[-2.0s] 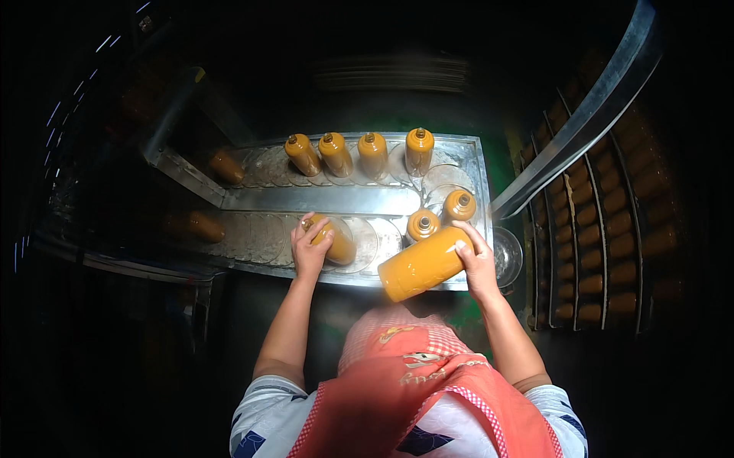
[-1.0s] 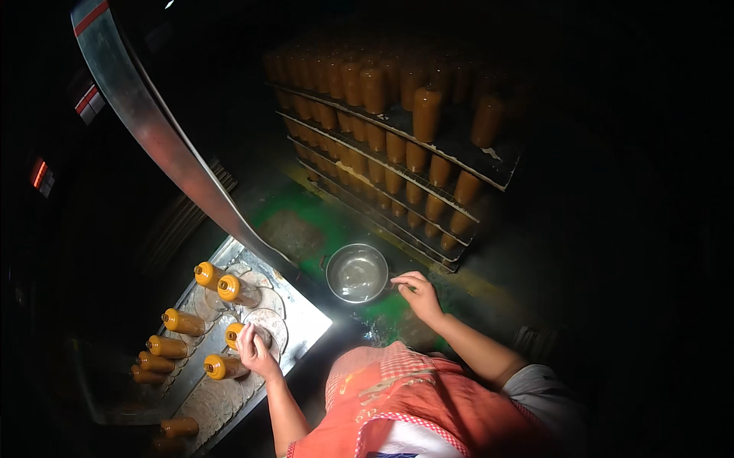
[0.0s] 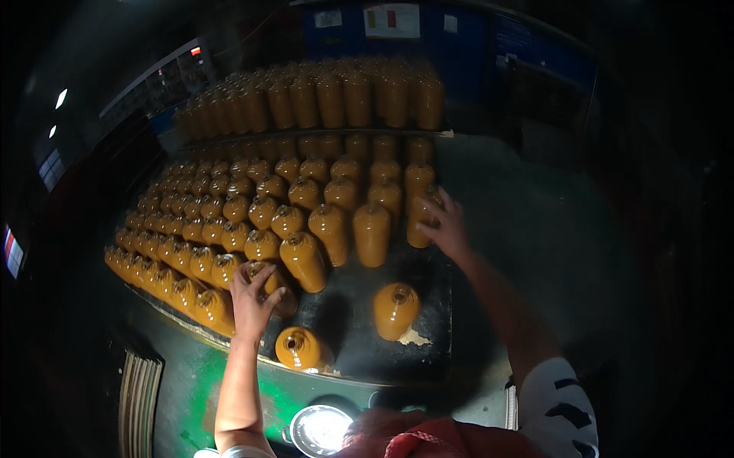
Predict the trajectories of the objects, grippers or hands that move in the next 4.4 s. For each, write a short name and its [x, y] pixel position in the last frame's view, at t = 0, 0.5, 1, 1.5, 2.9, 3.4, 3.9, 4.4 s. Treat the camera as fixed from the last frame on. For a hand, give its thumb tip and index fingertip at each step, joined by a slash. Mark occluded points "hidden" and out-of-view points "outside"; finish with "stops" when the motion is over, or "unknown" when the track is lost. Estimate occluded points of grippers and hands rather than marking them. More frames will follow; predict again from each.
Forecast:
amber glazed bottle: [271, 289] [257, 291] [194, 386] [255, 442] outside hidden hidden hidden
amber glazed bottle: [422, 218] [429, 220] [420, 252] [271, 382] [371, 425] outside outside outside
left hand: [280, 295]/[271, 268] [271, 299]/[256, 272] [179, 423]/[149, 406] [256, 454]/[267, 439] outside unknown
right hand: [419, 226]/[419, 199] [425, 212]/[429, 193] [472, 215]/[452, 198] [286, 398]/[266, 406] outside outside outside outside

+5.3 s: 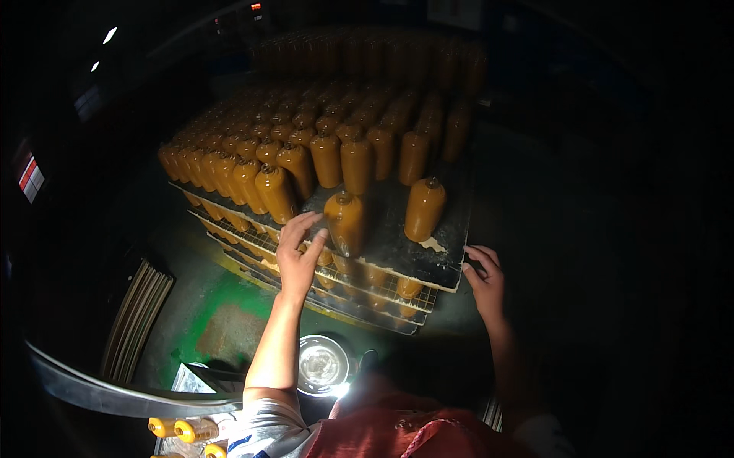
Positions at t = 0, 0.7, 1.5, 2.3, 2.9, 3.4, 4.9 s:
amber glazed bottle: [344, 222] [338, 317] outside outside stops
amber glazed bottle: [424, 210] [425, 238] outside [181, 435] stops
amber glazed bottle: [356, 164] [356, 164] [356, 164] [356, 164] [356, 164] [353, 149] [234, 376]
amber glazed bottle: [413, 157] [413, 157] [413, 157] [413, 157] [413, 157] [418, 147] [275, 339]
left hand: [326, 236]/[319, 218] [324, 304]/[307, 285] outside outside [328, 339]/[327, 323] [375, 158]/[373, 133] [240, 374]/[256, 359]
right hand: [463, 267]/[464, 249] [451, 218]/[452, 206] [255, 448]/[240, 436] outside [454, 349]/[451, 340] [413, 148]/[414, 126] [289, 336]/[267, 349]

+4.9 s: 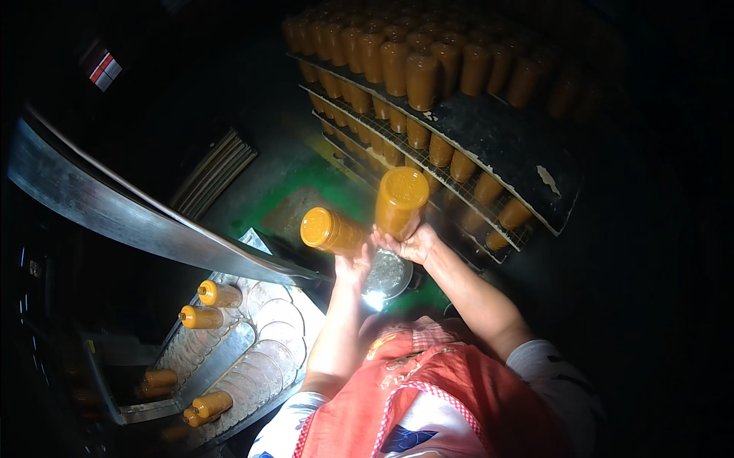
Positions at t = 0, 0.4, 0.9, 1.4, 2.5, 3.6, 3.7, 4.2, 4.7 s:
amber glazed bottle: [334, 232] [346, 290] [259, 352] [265, 355] hidden [188, 323] stops
amber glazed bottle: [400, 203] [422, 238] [302, 315] [254, 306] hidden [178, 342] stops
amber glazed bottle: hidden hidden hidden hidden [475, 62] [367, 209] [353, 211] [331, 227] [331, 366]
amber glazed bottle: hidden hidden hidden hidden [525, 81] [454, 165] [430, 171] [393, 188] [424, 272]
left hand: [334, 235]/[356, 225] [318, 292]/[335, 283] [257, 357]/[243, 352] [265, 381]/[263, 375] [480, 70]/[479, 50] [352, 220]/[368, 212] [346, 225]/[361, 214] [334, 231]/[354, 222] [294, 363]/[308, 353]
right hand: [404, 208]/[379, 214] [423, 235]/[401, 246] [293, 326]/[280, 311] [266, 335]/[253, 330] [514, 78]/[516, 63] [470, 148]/[448, 153] [447, 159]/[426, 167] [411, 184]/[384, 195] [427, 264]/[406, 277]

